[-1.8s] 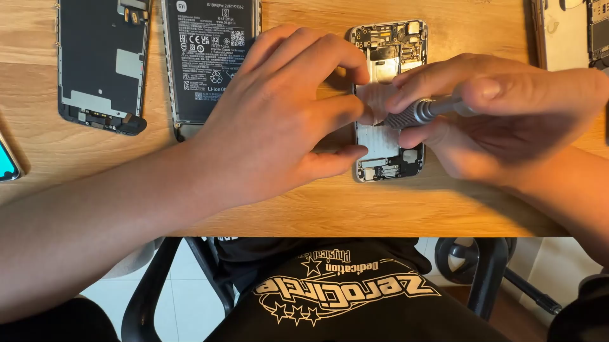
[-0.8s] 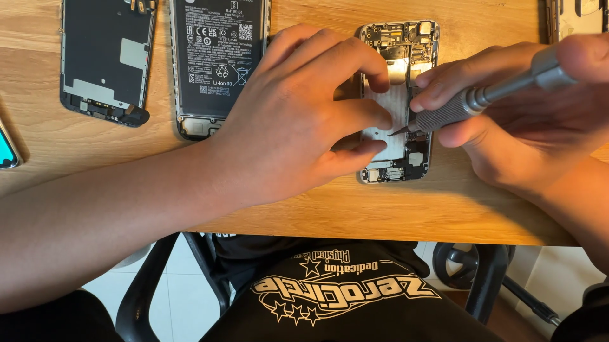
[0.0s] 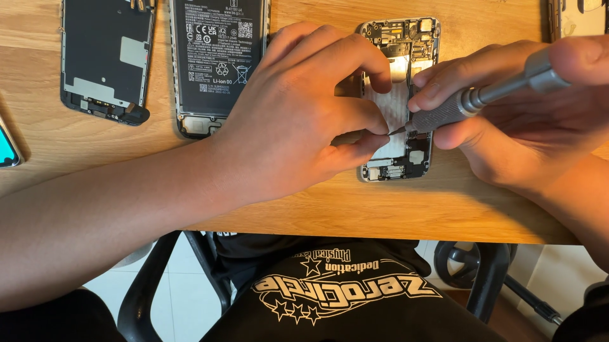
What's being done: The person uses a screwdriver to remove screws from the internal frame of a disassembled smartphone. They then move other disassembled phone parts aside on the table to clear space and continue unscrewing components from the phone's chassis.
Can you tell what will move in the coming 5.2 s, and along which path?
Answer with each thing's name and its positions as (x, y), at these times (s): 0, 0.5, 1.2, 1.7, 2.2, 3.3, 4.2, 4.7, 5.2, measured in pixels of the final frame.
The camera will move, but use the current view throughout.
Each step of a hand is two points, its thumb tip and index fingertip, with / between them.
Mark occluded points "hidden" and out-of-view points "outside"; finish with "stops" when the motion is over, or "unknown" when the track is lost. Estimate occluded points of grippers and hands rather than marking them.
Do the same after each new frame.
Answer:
silver precision screwdriver: (479, 97) (475, 99) (480, 98) (555, 38) (520, 62) (506, 85) (513, 82) (517, 72) (554, 41)
left hand: (387, 132)/(376, 137) (387, 131)/(372, 141) (386, 148)/(387, 131) (375, 146)/(359, 138) (371, 154)/(359, 140) (373, 154)/(361, 139) (371, 150)/(361, 138) (369, 152)/(360, 137) (370, 168)/(355, 148)
right hand: (438, 122)/(448, 102) (442, 132)/(522, 56) (441, 126)/(440, 102) (502, 60)/outside (489, 83)/outside (506, 127)/(555, 66) (459, 140)/(591, 68) (507, 83)/(608, 38) (524, 50)/outside

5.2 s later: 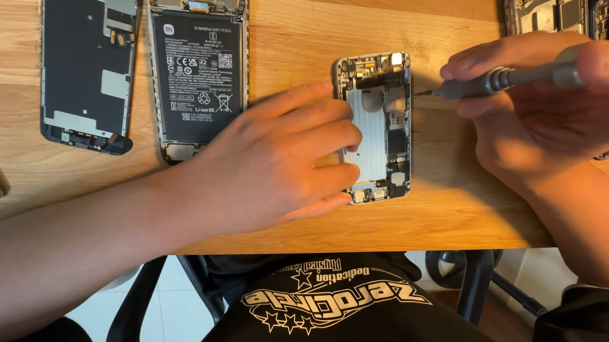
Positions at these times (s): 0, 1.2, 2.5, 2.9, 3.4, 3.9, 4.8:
silver precision screwdriver: (504, 78) (474, 72) (489, 54) (489, 55) (481, 56) (481, 62) (483, 54)
silver phone chassis with ribbed battery bay: (374, 128) (376, 137) (380, 145) stops
left hand: (349, 191)/(334, 175) (351, 182)/(320, 188) (347, 178)/(318, 195) (350, 181)/(320, 193) (348, 179)/(321, 197) stops
right hand: (483, 79)/(587, 50) (473, 72)/(545, 51) (456, 58)/(537, 25) (455, 62)/(545, 31) (471, 77)/(547, 29) (426, 80)/(557, 28) (444, 62)/(543, 25)

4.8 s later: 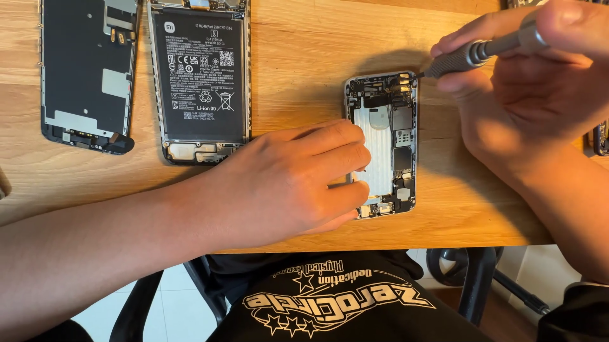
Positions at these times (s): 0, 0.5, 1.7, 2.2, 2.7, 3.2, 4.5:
silver precision screwdriver: (483, 50) (483, 50) (463, 165) (451, 172) (451, 171) (454, 169) (442, 41)
left hand: (351, 181)/(324, 194) (348, 181)/(323, 192) (366, 171)/(345, 163) (369, 167)/(351, 167) (368, 163)/(351, 168) (369, 173)/(364, 165) (363, 170)/(342, 67)
right hand: (443, 59)/(544, 20) (443, 58)/(537, 12) (467, 185)/(424, 149) (520, 177)/(421, 157) (473, 186)/(421, 156) (441, 202)/(421, 149) (416, 42)/(507, 10)

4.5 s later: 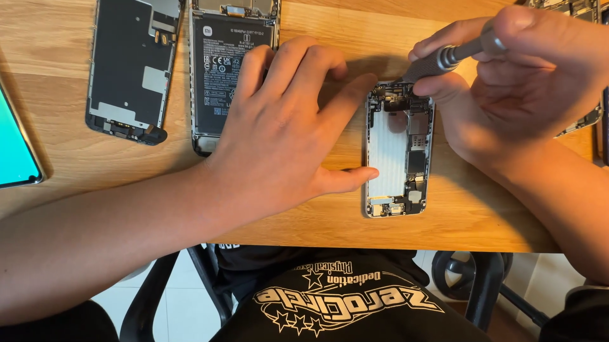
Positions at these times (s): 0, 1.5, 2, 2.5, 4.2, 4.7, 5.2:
silver precision screwdriver: (452, 56) (427, 79) (431, 72) (434, 79) hidden hidden (525, 250)
silver phone chassis with ribbed battery bay: (400, 148) (398, 148) (400, 148) (400, 148) (396, 147) (395, 151) (396, 160)
left hand: (374, 173)/(360, 76) (373, 173)/(363, 76) (374, 173)/(364, 77) (374, 171)/(360, 80) (375, 180)/(376, 97) (373, 189)/(380, 126) (358, 182)/(355, 203)
right hand: (428, 57)/(512, 32) (434, 83)/(463, 61) (436, 88)/(477, 48) (451, 91)/(491, 56) unknown

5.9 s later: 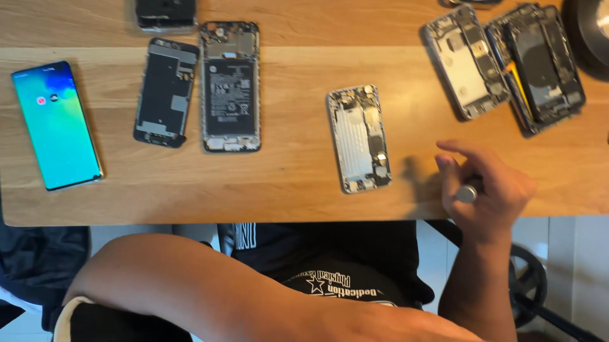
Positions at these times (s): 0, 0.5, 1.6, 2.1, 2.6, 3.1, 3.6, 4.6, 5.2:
silver precision screwdriver: (468, 191) (584, 95) (574, 133) (395, 165) (489, 132) (581, 99) outside (591, 142) (512, 95)
black phone chassis with charging coil: (542, 65) (537, 65) (523, 93) (364, 135) (367, 145) (343, 133) (333, 132) (316, 115) (332, 132)
opened phone with yellow-edged battery: (517, 78) (517, 78) (517, 78) (517, 78) (517, 78) (527, 73) (558, 77) (531, 96) (468, 67)
gray phone chassis with pale battery bay: (464, 63) (464, 63) (464, 63) (464, 63) (464, 63) (464, 63) (464, 63) (479, 83) hidden
left hand: outside (404, 269)/(451, 224) (367, 204)/(365, 88) (355, 212)/(361, 88) (363, 206)/(399, 138) (359, 191)/(374, 136) (341, 194)/(370, 125) (481, 133)/(505, 18) (340, 203)/(378, 93)
right hand: (447, 152)/(445, 146) (523, 101)/(590, 68) (498, 130)/(550, 108) (352, 168)/(406, 144) (511, 120)/(561, 97) (515, 116)/(572, 90) (538, 118)/(589, 100) (514, 142)/(569, 121) (452, 110)/(514, 82)

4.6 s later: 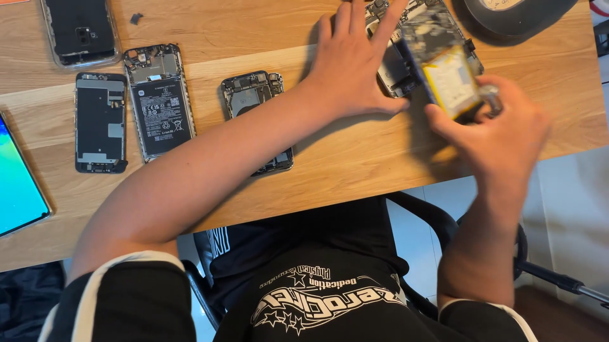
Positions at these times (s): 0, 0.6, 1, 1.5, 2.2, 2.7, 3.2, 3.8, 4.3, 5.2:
silver precision screwdriver: (491, 99) (423, 66) (487, 70) (499, 101) (488, 112) (486, 161) (499, 154) (434, 162) (336, 91) (354, 168)
black phone chassis with charging coil: (253, 109) (269, 123) (257, 116) (231, 108) (222, 106) (208, 97) stops
opened phone with yellow-edged battery: (441, 65) (386, 45) (390, 52) (390, 52) (390, 52) (390, 52) (398, 53) (422, 46) (406, 36) (406, 36)
gray phone chassis with adhesive stains: (459, 40) (459, 40) (435, 43) (453, 71) (455, 88) (450, 128) (469, 135) (402, 146) (301, 107) (302, 108)
left hand: (406, 104)/outside (284, 189)/(296, 80) (267, 176)/(291, 115) (251, 157)/(253, 106) (251, 155)/(254, 94) (364, 135)/(377, 73) (393, 111)/(393, 40) (397, 82)/(401, 28) (295, 174)/(294, 166) (325, 187)/(334, 178)
right hand: (431, 109)/(473, 83) (375, 87)/(424, 54) (439, 87)/(480, 64) (444, 113)/(501, 109) (443, 124)/(494, 115) (435, 165)/(486, 149) (450, 156)/(494, 139) (389, 177)/(429, 144) (291, 111)/(350, 98) (352, 194)/(390, 149)

